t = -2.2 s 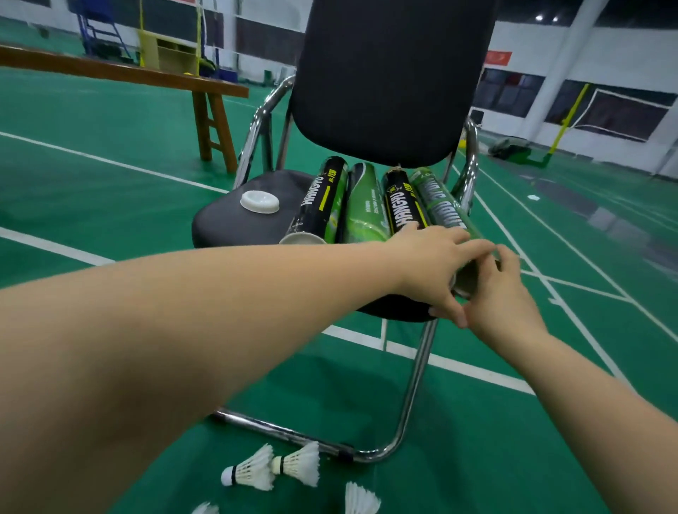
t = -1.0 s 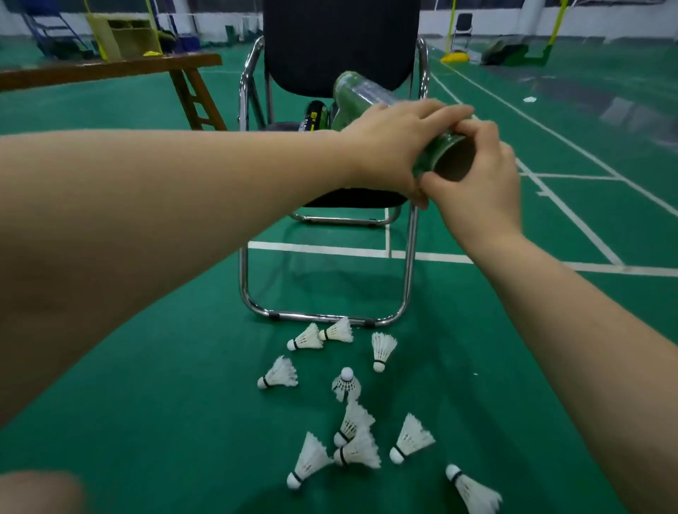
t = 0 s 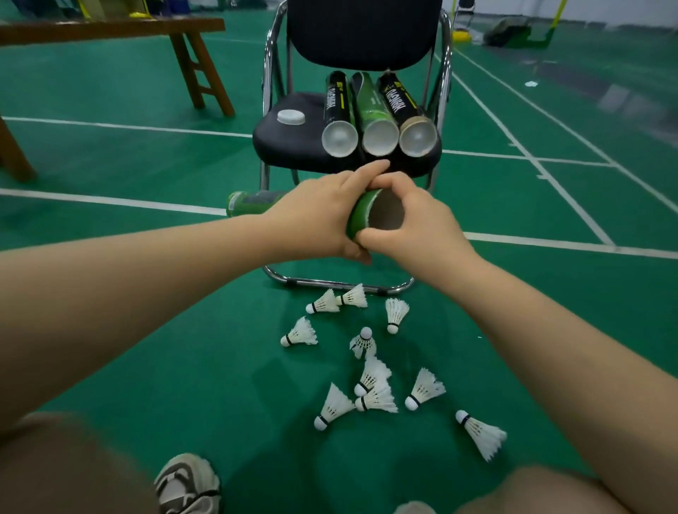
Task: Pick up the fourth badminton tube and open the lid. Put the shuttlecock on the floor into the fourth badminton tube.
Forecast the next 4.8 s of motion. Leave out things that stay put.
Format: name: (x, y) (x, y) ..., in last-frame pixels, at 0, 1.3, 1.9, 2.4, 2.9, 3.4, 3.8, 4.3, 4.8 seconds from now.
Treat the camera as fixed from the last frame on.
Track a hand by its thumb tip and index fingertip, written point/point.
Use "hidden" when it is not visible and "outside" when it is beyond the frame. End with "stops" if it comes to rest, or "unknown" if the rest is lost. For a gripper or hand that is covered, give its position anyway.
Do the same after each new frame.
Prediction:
green shuttlecock tube: (297, 210) (253, 304) (296, 295) (292, 309) (315, 314) (327, 315) (328, 317) (325, 320) (293, 338)
left hand: (370, 262)/(384, 157) (302, 301)/(299, 257) (300, 310)/(293, 283) (295, 324)/(292, 295) (321, 331)/(315, 303) (332, 331)/(323, 300) (334, 333)/(324, 303) (331, 339)/(323, 306) (347, 336)/(336, 304)
right hand: (360, 234)/(361, 183) (334, 263)/(339, 267) (319, 303)/(316, 306) (320, 293)/(321, 290) (314, 327)/(302, 319) (373, 304)/(373, 308) (358, 294)/(357, 299) (361, 296)/(358, 300) (342, 298)/(336, 308)

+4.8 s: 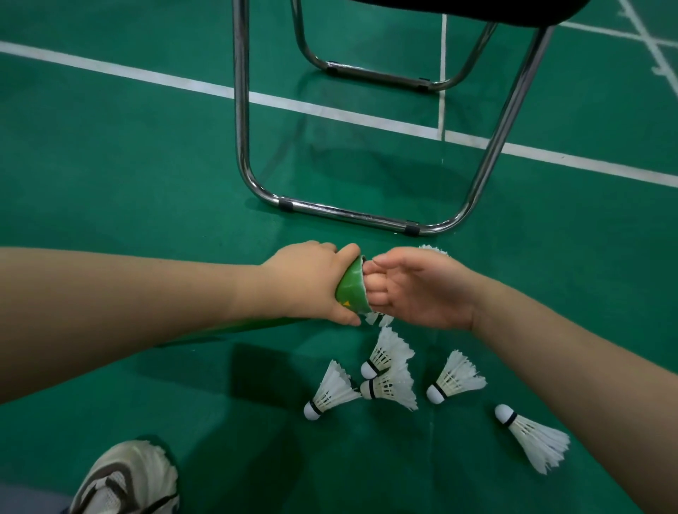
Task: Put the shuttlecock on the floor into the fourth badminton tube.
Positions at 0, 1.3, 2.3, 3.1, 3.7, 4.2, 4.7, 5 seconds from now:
green shuttlecock tube: (275, 313) (208, 333) (250, 338) (253, 318) (253, 324) (261, 340) (304, 352) (330, 365)
white feather shuttlecock: (432, 251) (432, 251) (432, 251) (423, 278) (372, 269) hidden hidden hidden
white feather shuttlecock: (379, 319) (399, 335) hidden hidden hidden hidden hidden hidden
white feather shuttlecock: (533, 438) (533, 438) (533, 438) (533, 438) (533, 438) (533, 438) (533, 438) (532, 369)
left hand: (360, 318)/(347, 261) (309, 324)/(292, 268) (364, 327)/(344, 274) (368, 293)/(346, 249) (368, 304)/(348, 259) (379, 326)/(362, 278) (439, 349)/(422, 295) (466, 370)/(448, 314)
right hand: (361, 267)/(348, 280) (392, 338)/(388, 315) (327, 313)/(322, 309) (423, 265)/(434, 273) (373, 271)/(363, 272) (349, 320)/(341, 312) (503, 322)/(504, 311) (518, 377)/(543, 337)

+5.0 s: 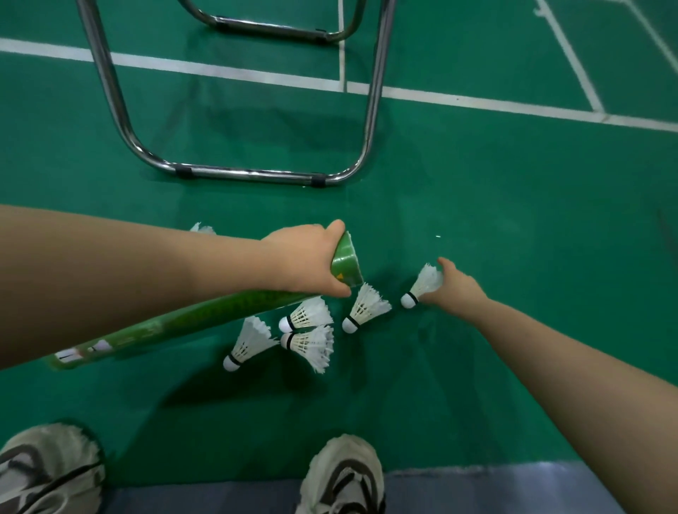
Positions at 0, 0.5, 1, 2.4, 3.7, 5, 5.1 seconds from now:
green shuttlecock tube: (222, 307) (194, 311) (176, 312) (67, 351) (84, 333) (73, 346) (78, 346)
white feather shuttlecock: (307, 316) (307, 316) (307, 316) (307, 316) (294, 291) hidden hidden
white feather shuttlecock: (366, 308) (366, 308) (366, 308) (272, 253) hidden hidden hidden
white feather shuttlecock: (423, 285) (385, 231) hidden hidden hidden hidden hidden
left hand: (352, 290)/(335, 244) (333, 284)/(315, 239) (315, 283)/(297, 237) (223, 313)/(203, 267) (226, 292)/(206, 243) (221, 315)/(205, 264) (223, 319)/(209, 268)
right hand: (418, 296)/(439, 260) (402, 224)/(397, 231) (306, 275)/(283, 274) (277, 232)/(271, 247) (298, 278)/(302, 287) (312, 311)/(333, 310) (306, 323)/(336, 318)

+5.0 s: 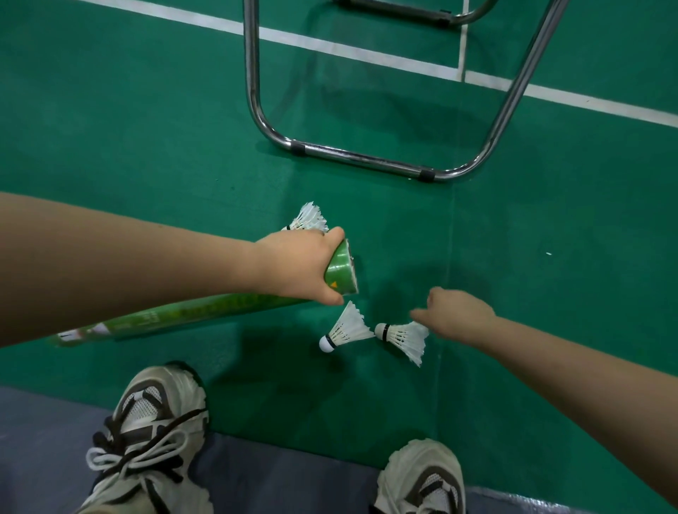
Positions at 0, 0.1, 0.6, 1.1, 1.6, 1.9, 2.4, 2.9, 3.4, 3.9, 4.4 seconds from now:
green shuttlecock tube: (217, 303) (221, 304) (231, 297) (226, 298) (224, 293) (191, 298) (177, 304) (187, 303) (213, 289) (139, 282) (111, 281)
white feather shuttlecock: (307, 219) (307, 219) (307, 219) (307, 219) (307, 219) (307, 219) (307, 219) (307, 219) (307, 219) (307, 219) (298, 191)
white feather shuttlecock: (404, 338) (404, 338) (407, 289) (357, 243) hidden hidden hidden hidden hidden hidden hidden
white feather shuttlecock: (345, 329) (345, 329) (345, 329) (345, 329) (345, 329) (345, 329) (351, 261) (335, 239) hidden hidden hidden
left hand: (343, 300)/(330, 246) (344, 303)/(333, 250) (353, 296)/(340, 246) (349, 279)/(331, 233) (344, 281)/(327, 232) (314, 282)/(295, 235) (303, 285)/(285, 238) (316, 279)/(296, 233) (334, 277)/(320, 227) (271, 248)/(244, 206) (250, 240)/(222, 200)
right hand: (417, 310)/(436, 313) (409, 321)/(436, 321) (416, 272)/(409, 271) (369, 231)/(359, 236) (321, 222)/(320, 234) (350, 299)/(346, 301) (361, 247)/(358, 249) (350, 229)/(339, 228) (331, 281)/(310, 277) (318, 223)/(311, 226) (302, 182)/(296, 175)

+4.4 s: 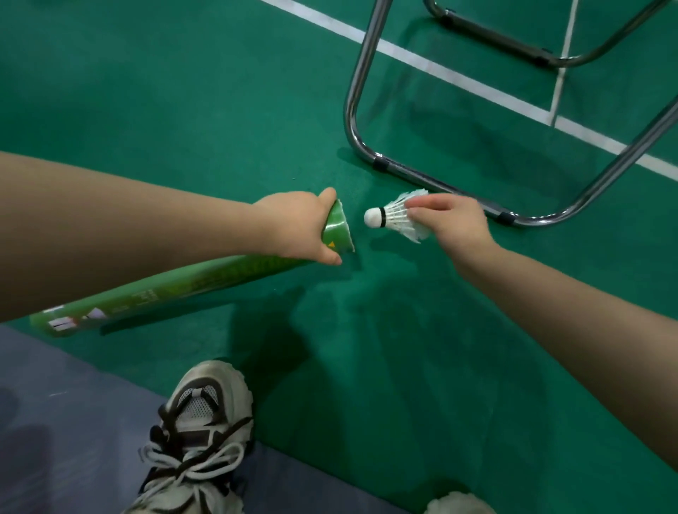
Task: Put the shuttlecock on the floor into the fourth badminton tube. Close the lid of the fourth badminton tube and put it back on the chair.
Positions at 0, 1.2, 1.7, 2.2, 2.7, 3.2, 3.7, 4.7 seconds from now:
green shuttlecock tube: (203, 273) outside outside outside outside (413, 76) (510, 188) (560, 300)
white round tube lid: hidden outside outside outside outside outside (675, 3) (673, 151)

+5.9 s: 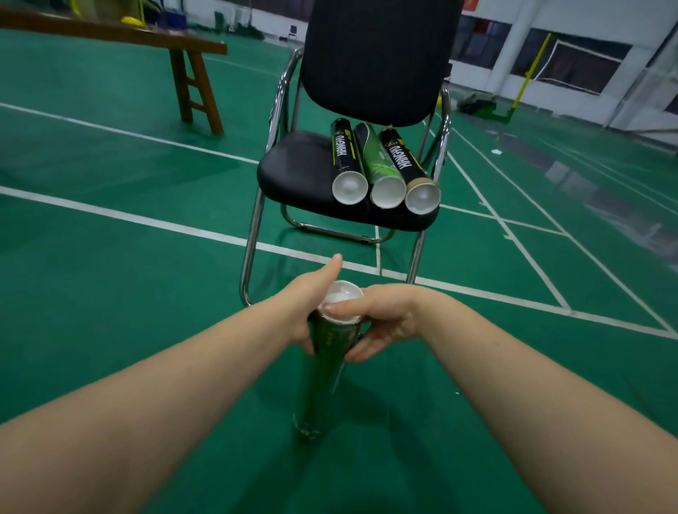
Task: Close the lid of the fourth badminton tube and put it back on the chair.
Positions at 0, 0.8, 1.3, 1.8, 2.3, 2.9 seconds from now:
green shuttlecock tube: (325, 366) (262, 125) (314, 142) (317, 139) (321, 144) (326, 131)
white round tube lid: (341, 301) (352, 118) (353, 171) (320, 178) (325, 180) (332, 181)
left hand: (345, 255)/(338, 292) (422, 147)/(374, 60) (385, 206)/(370, 142) (331, 209)/(331, 152) (325, 194)/(331, 154) (335, 156)/(345, 139)
right hand: (322, 307)/(328, 322) (311, 161)/(303, 81) (328, 193)/(337, 140) (315, 177)/(320, 159) (321, 171)/(328, 153) (355, 168)/(354, 159)

